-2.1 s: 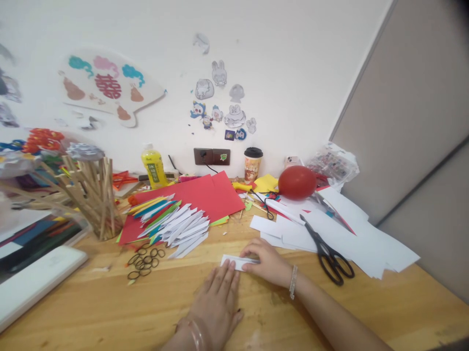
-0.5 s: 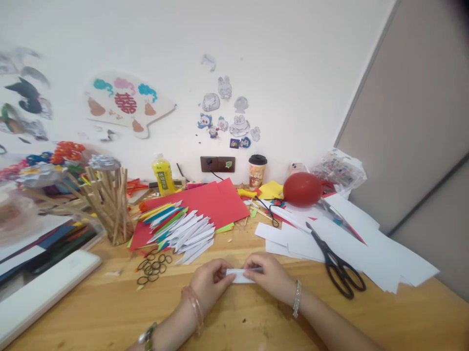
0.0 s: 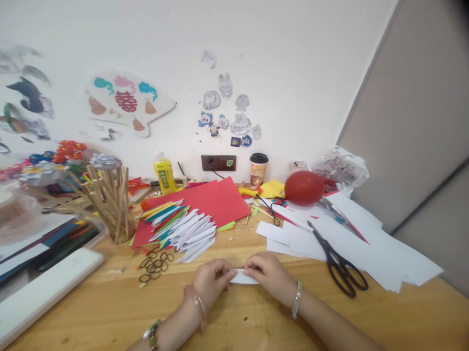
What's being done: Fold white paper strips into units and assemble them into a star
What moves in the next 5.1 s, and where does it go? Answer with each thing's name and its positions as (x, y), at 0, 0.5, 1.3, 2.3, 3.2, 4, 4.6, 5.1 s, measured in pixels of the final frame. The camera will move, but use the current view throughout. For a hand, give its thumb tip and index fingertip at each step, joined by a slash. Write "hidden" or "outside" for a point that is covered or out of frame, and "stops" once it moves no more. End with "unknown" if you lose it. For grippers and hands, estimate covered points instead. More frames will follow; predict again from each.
white paper strip: (243, 277) (242, 275) (242, 276) (244, 272) (250, 261) (241, 251) (239, 249) (228, 259)
left hand: (237, 271)/(233, 278) (239, 271)/(229, 277) (239, 271)/(235, 282) (238, 273)/(238, 287) (233, 264)/(229, 278) (227, 252)/(223, 262) (230, 252)/(232, 258) (235, 259)/(237, 256)
right hand: (244, 272)/(245, 277) (245, 269)/(247, 275) (244, 272)/(245, 274) (242, 277)/(250, 284) (254, 264)/(256, 269) (253, 255)/(257, 261) (250, 256)/(255, 266) (242, 274)/(242, 276)

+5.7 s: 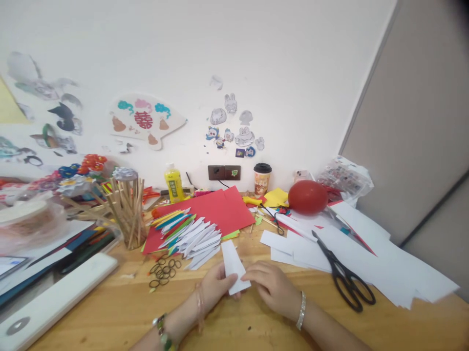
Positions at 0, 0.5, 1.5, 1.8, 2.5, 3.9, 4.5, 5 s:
white paper strip: (234, 267) (239, 269) (246, 261) (247, 261) (245, 264) (243, 265) (244, 264) (243, 261)
left hand: (244, 276)/(244, 272) (248, 289)/(246, 271) (252, 289)/(249, 276) (253, 289)/(249, 274) (256, 290)/(250, 278) (250, 277)/(246, 285) (254, 283)/(247, 288) (249, 278)/(241, 283)
right hand: (253, 281)/(240, 284) (245, 295)/(241, 292) (250, 279)/(251, 280) (251, 279)/(250, 272) (252, 282)/(248, 276) (251, 280)/(249, 270) (252, 280)/(249, 270) (254, 271)/(255, 258)

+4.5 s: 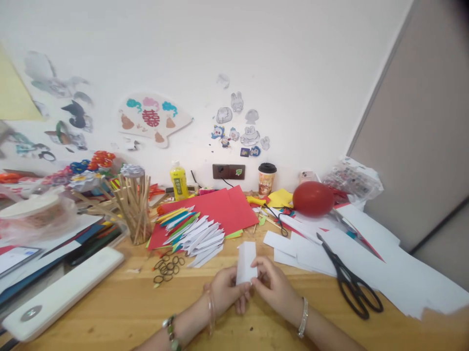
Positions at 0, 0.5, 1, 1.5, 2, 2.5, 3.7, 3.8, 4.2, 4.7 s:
white paper strip: (247, 263) (246, 260) (247, 259) (250, 261) (249, 274) (257, 304) (257, 301) (259, 303) stops
left hand: (256, 282)/(249, 287) (252, 278)/(243, 282) (255, 281)/(247, 282) (239, 266)/(237, 268) (243, 265)/(239, 273) (252, 279)/(248, 293) (249, 274)/(249, 289) (250, 276)/(249, 292) (251, 279)/(245, 287) (250, 282)/(241, 289)
right hand: (254, 279)/(252, 269) (257, 271)/(258, 258) (249, 275)/(251, 286) (261, 263)/(259, 256) (256, 271)/(254, 261) (254, 279)/(251, 288) (254, 282)/(243, 274) (252, 275)/(247, 278) (253, 274)/(250, 278) (251, 275)/(250, 282)

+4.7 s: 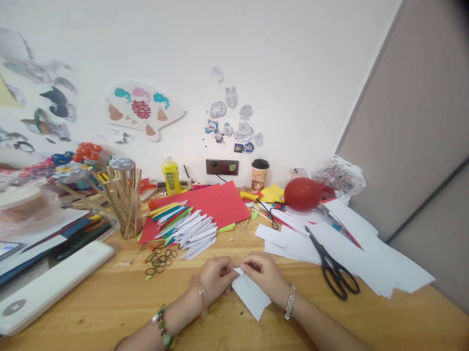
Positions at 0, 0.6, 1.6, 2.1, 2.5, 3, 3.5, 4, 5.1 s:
white paper strip: (251, 293) (252, 293) (252, 291) (252, 292) (251, 299) (248, 296) (245, 297) (241, 283) (239, 272)
left hand: (241, 272)/(233, 279) (242, 272)/(238, 282) (240, 266)/(236, 283) (240, 267)/(235, 284) (239, 267)/(235, 283) (241, 270)/(234, 278) (240, 267)/(229, 281) (237, 263)/(231, 267) (234, 293)/(234, 295)
right hand: (242, 265)/(241, 272) (242, 265)/(243, 273) (243, 267)/(242, 272) (243, 269)/(242, 273) (240, 271)/(244, 276) (244, 268)/(236, 257) (245, 270)/(238, 261) (250, 264)/(239, 258) (246, 289)/(244, 286)

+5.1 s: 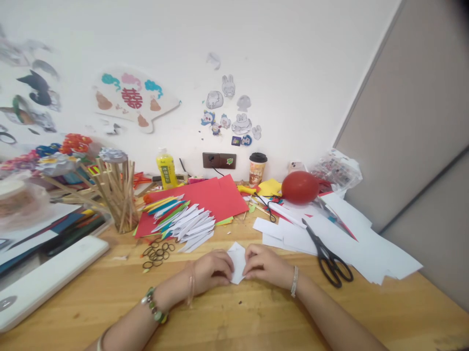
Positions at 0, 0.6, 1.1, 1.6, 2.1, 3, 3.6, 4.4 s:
left hand: (233, 284)/(233, 286) (237, 273)/(236, 276) (234, 269)/(233, 273) (234, 269)/(233, 271) (233, 269)/(233, 270) (234, 272)/(231, 274) (238, 280)/(231, 271) (237, 278)/(232, 272)
right hand: (244, 279)/(242, 277) (242, 274)/(243, 272) (241, 271)/(241, 271) (238, 281)/(242, 267) (246, 265)/(243, 261) (239, 271)/(241, 269) (242, 268)/(242, 268) (243, 269)/(243, 267)

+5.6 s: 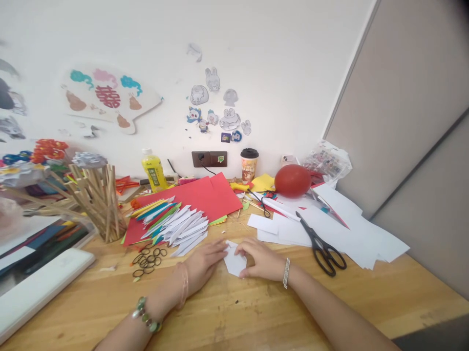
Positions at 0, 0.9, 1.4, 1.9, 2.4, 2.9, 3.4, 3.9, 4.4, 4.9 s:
left hand: (219, 259)/(231, 256) (223, 259)/(223, 263) (222, 257)/(220, 264) (221, 255)/(219, 263) (220, 252)/(217, 258) (224, 273)/(226, 270) (234, 282)/(235, 264) (234, 284)/(236, 262) (228, 271)/(232, 264) (225, 263)/(231, 262)
right hand: (240, 280)/(236, 259) (242, 262)/(243, 264) (239, 262)/(241, 264) (241, 258)/(241, 261) (240, 255)/(244, 260) (239, 254)/(243, 258) (239, 256)/(244, 256) (242, 259)/(244, 255) (251, 252)/(237, 252) (247, 254)/(237, 252)

